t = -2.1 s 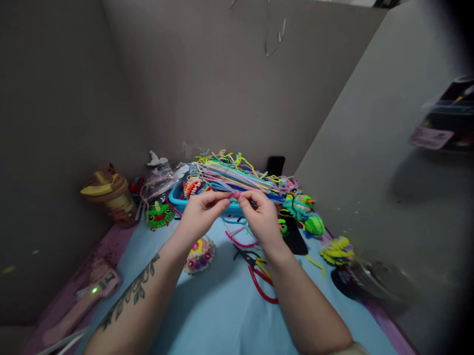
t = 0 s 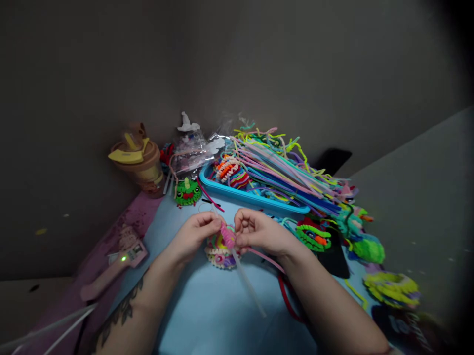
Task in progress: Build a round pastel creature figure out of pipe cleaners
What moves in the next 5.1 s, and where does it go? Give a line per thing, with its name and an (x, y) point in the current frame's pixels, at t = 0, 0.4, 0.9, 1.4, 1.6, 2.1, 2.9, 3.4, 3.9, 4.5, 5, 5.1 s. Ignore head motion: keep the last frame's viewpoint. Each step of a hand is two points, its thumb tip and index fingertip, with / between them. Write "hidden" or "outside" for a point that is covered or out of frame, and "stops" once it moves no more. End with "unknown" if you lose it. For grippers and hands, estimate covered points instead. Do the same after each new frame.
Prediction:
pink pipe cleaner coil on clear stick: (228, 238) (233, 240) (267, 263) (290, 265) (292, 259) (273, 268) (266, 265) (269, 260) (267, 266) (273, 270) (276, 276) (276, 276)
round pastel pipe cleaner creature: (221, 252) (221, 252) (221, 252) (230, 246) (238, 229) (247, 223) stops
black smartphone: (333, 256) (333, 256) (333, 256) (333, 256) (333, 256) (333, 256) (333, 256) (333, 256) (333, 256) (334, 243) (331, 235) (331, 235)
left hand: (226, 222)/(223, 231) (231, 227)/(228, 234) (255, 272)/(255, 252) (231, 265)/(221, 220) (236, 248)/(230, 203) (253, 255)/(263, 244) (259, 263)/(263, 271) (263, 265)/(267, 266) (266, 268)/(268, 267) (260, 267)/(266, 267) (262, 270)/(270, 271) (262, 270)/(269, 271)
right hand: (235, 242)/(240, 229) (250, 230)/(246, 225) (269, 269)/(265, 268) (292, 270)/(288, 266) (290, 266)/(287, 265) (278, 264)/(265, 275) (272, 268)/(267, 275) (274, 265)/(269, 264) (271, 268)/(272, 281) (325, 250)/(341, 242) (317, 236)/(338, 233) (316, 235)/(337, 231)

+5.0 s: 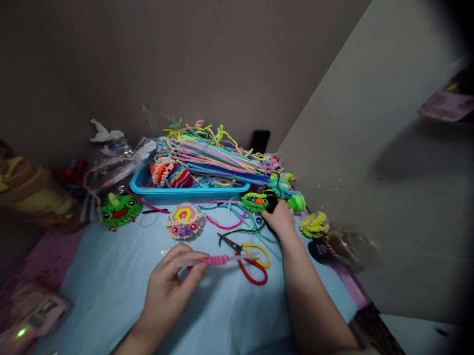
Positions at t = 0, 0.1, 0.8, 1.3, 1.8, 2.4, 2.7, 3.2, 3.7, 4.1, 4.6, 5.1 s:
pink pipe cleaner coil on clear stick: (216, 260) (217, 260) (218, 261) (216, 262) (212, 251) (208, 249) (211, 250) (205, 249) (202, 248) stops
black smartphone: (271, 204) (271, 204) (275, 212) (273, 213) (277, 212) stops
dark green pipe cleaner: (248, 230) (248, 230) (248, 230) (248, 230) (240, 240) (245, 243) (263, 238) stops
left hand: (203, 261)/(210, 258) (203, 261)/(209, 258) (203, 263)/(208, 261) (202, 263)/(207, 261) (200, 255)/(203, 254) (199, 249)/(201, 248) (202, 254)/(205, 252) (202, 251)/(201, 251) (202, 250)/(202, 253) (203, 251)/(202, 260) (203, 250)/(203, 257) (200, 247)/(199, 259)
right hand: (262, 209)/(277, 201) (262, 208)/(276, 199) (281, 220)/(281, 207) (288, 228)/(281, 214) (246, 219)/(237, 209) (229, 220)/(224, 213) (206, 255)/(198, 248) (210, 254)/(197, 248) (211, 252)/(198, 245) (211, 253)/(197, 246) (210, 252)/(198, 249) (210, 252)/(200, 252)

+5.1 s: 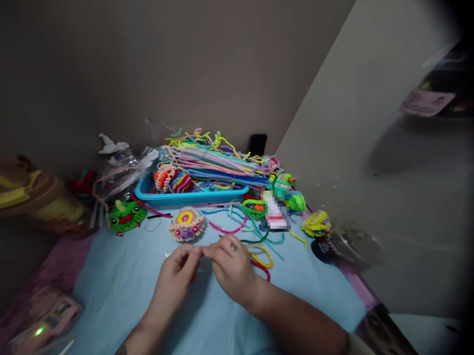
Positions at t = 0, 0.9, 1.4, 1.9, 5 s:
right hand: (211, 252)/(201, 252) (211, 248)/(203, 246) (209, 251)/(201, 252) (205, 257)/(199, 249) (217, 260)/(206, 251)

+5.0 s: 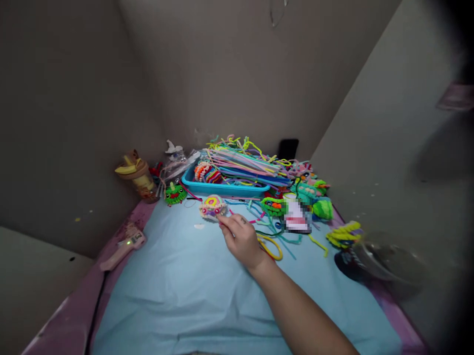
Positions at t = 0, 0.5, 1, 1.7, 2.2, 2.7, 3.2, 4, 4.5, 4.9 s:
pink pipe cleaner coil on clear stick: (221, 219) (259, 198) (252, 199) (222, 216) (217, 214) (214, 216) (214, 215) (215, 216) (225, 218) (225, 219)
right hand: (225, 225)/(218, 216) (262, 200)/(259, 200) (252, 201)/(248, 200) (225, 221)/(224, 212) (225, 220)/(221, 221) (224, 222)/(222, 221) (224, 221)/(220, 221) (221, 224)/(217, 226) (229, 217)/(228, 220) (229, 216)/(231, 224)

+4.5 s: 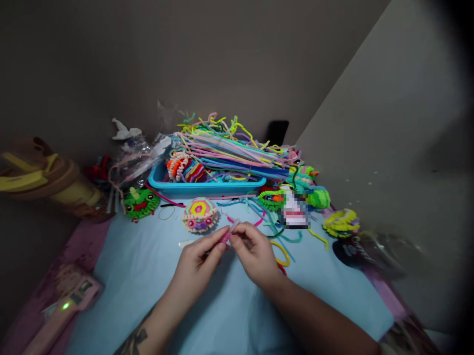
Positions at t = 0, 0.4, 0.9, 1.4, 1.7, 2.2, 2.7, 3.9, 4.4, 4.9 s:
pink pipe cleaner coil on clear stick: (226, 238) (227, 239) (224, 240) (224, 240) (208, 230) (196, 226) (197, 230) (220, 240) (218, 248) (216, 250)
left hand: (226, 245)/(229, 228) (225, 249)/(230, 231) (223, 244)/(229, 240) (221, 246)/(227, 237) (209, 234)/(212, 228) (200, 228)/(205, 226) (198, 226)/(202, 222) (219, 239)/(223, 240) (222, 237)/(223, 245) (221, 236)/(220, 252)
right hand: (231, 236)/(231, 239) (231, 234)/(235, 244) (227, 240)/(231, 249) (226, 240)/(231, 248) (222, 233)/(219, 228) (213, 200)/(211, 201) (233, 195)/(225, 191) (228, 238)/(220, 239) (227, 241)/(221, 244) (226, 245)/(219, 247)

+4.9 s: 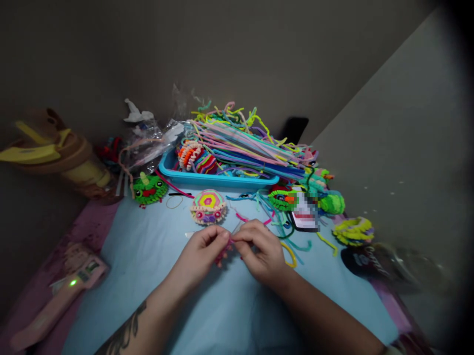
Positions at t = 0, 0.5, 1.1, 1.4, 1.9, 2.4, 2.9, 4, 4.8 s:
left hand: (234, 231)/(230, 247) (233, 230)/(231, 245) (236, 240)/(242, 233) (233, 239)/(242, 236) (233, 238)/(237, 235) (234, 241)/(237, 240) (236, 243)/(237, 239) (236, 243)/(239, 237) (233, 252)/(236, 244)
right hand: (238, 240)/(231, 242) (239, 237)/(233, 237) (240, 235)/(231, 230) (237, 241)/(229, 235) (239, 239)/(232, 240) (240, 240)/(231, 241) (240, 241)/(235, 241) (243, 236)/(236, 231) (244, 251)/(226, 248)

